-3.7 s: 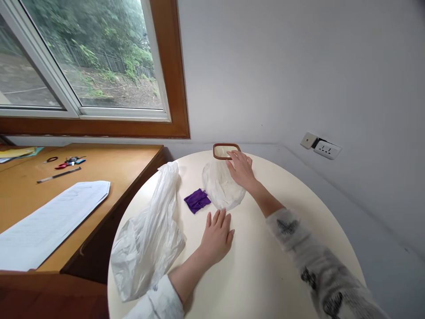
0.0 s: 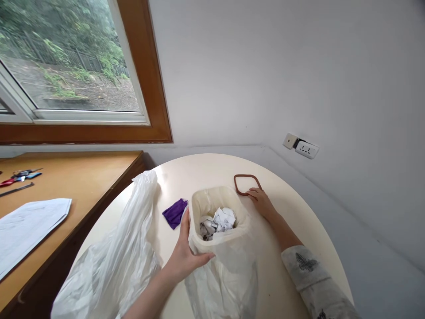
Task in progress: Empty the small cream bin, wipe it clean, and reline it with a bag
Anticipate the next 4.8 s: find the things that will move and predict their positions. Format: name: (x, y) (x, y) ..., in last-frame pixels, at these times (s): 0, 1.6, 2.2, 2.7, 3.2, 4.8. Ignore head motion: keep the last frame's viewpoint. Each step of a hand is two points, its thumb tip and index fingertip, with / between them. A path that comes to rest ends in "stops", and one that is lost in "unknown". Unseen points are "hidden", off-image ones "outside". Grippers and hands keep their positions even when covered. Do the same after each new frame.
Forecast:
brown bin rim ring: (248, 185) (262, 204) (275, 225) (282, 229) stops
white plastic bag with paper trash: (221, 253) (223, 259) (220, 265) (221, 263) (220, 257) (226, 207)
left hand: (212, 252)/(187, 208) (212, 247)/(190, 212) (185, 238)/(185, 216) (198, 244)/(198, 223) (189, 239)/(191, 217) (130, 175)/(128, 166)
right hand: (251, 195)/(245, 194) (271, 220)/(264, 214) (289, 244)/(278, 231) (240, 222)/(231, 209) (238, 208)/(234, 208) (303, 168)/(298, 157)

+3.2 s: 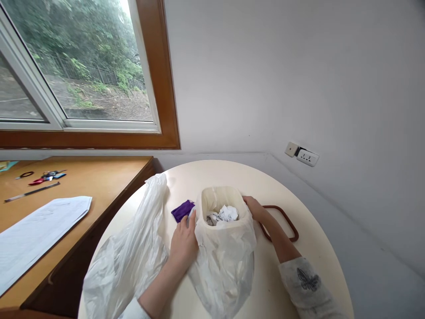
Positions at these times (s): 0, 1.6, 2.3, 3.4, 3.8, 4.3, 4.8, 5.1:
white plastic bag with paper trash: (224, 250) (230, 201) (224, 196) (224, 195) (224, 201) (225, 203) (229, 215) (227, 215)
left hand: (196, 234)/(197, 215) (153, 173)/(153, 165) (176, 174)/(162, 156) (165, 178)/(163, 165) (161, 171)/(161, 173) (169, 170)/(167, 171) (176, 184)/(184, 176) (189, 214)/(197, 195)
right hand: (240, 207)/(237, 207) (296, 171)/(292, 162) (268, 172)/(279, 156) (279, 169)/(281, 162) (282, 174)/(281, 169) (276, 175)/(281, 178) (272, 179)/(265, 177) (262, 220)/(250, 189)

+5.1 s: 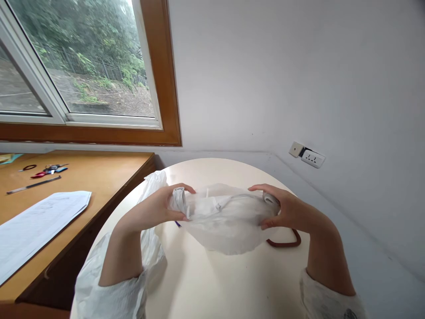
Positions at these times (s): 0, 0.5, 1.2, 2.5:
white plastic bag with paper trash: (226, 219) (229, 209) (232, 227) (227, 241)
left hand: (185, 216)/(194, 195) (189, 176)/(188, 173) (218, 221)/(219, 188) (232, 194)/(225, 183)
right hand: (263, 225)/(251, 191) (266, 181)/(262, 183) (244, 195)/(240, 194) (221, 210)/(212, 196)

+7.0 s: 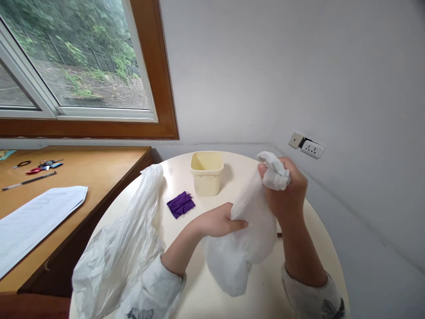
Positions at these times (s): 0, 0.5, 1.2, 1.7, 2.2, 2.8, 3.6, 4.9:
white plastic bag with paper trash: (244, 235) (233, 238) (221, 234) (222, 231) (209, 231) (211, 235) (204, 229) (211, 200)
left hand: (249, 225)/(250, 224) (238, 242)/(241, 232) (231, 210)/(238, 203) (231, 210)/(236, 214) (215, 207)/(214, 206) (225, 202)/(231, 199) (226, 200)/(223, 201) (211, 183)/(205, 164)
right hand: (260, 167)/(267, 176) (268, 160)/(277, 173) (279, 156)/(279, 161) (277, 160)/(282, 160) (259, 171)/(261, 158) (214, 211)/(210, 173) (220, 201)/(219, 200) (186, 238)/(194, 248)

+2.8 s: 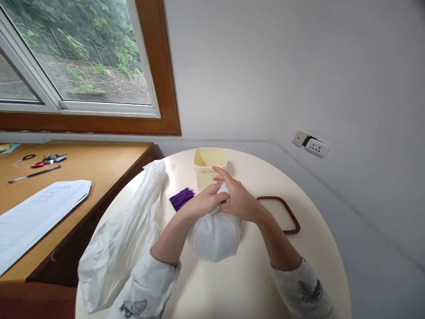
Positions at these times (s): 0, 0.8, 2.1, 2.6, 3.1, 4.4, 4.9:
white plastic bag with paper trash: (215, 230) (207, 224) (216, 195) (233, 204) (218, 244) (207, 215) (209, 225)
left hand: (229, 198)/(235, 196) (230, 196)/(227, 197) (215, 179)/(209, 159) (216, 181)/(229, 167) (190, 211)/(189, 231) (221, 196)/(221, 195) (222, 203)/(223, 202)
right hand: (218, 207)/(214, 168) (224, 197)/(223, 196) (192, 233)/(198, 243) (193, 219)/(186, 189) unknown

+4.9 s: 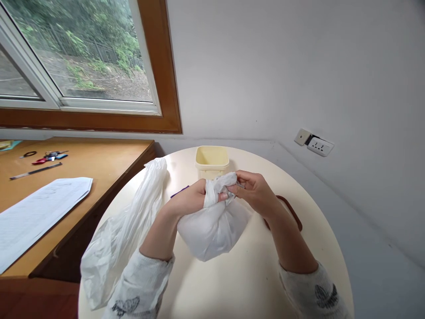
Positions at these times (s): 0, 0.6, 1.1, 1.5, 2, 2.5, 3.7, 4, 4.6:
white plastic bag with paper trash: (212, 223) (213, 224) (213, 231) (208, 233) (213, 225) (208, 212) (222, 225) (223, 227) (223, 229)
left hand: (226, 202)/(226, 201) (232, 201)/(231, 203) (217, 207)/(226, 206) (220, 211)/(218, 213) (228, 199)/(228, 202) (218, 175)/(222, 171) (243, 206)/(239, 201) (242, 200)/(240, 204) (240, 190)/(240, 206)
right hand: (228, 187)/(223, 185) (227, 191)/(224, 189) (230, 199)/(214, 202) (235, 206)/(223, 211) (237, 203)/(235, 200) (225, 198)/(226, 197) (243, 180)/(243, 178) (255, 172)/(258, 169) (238, 185)/(234, 194)

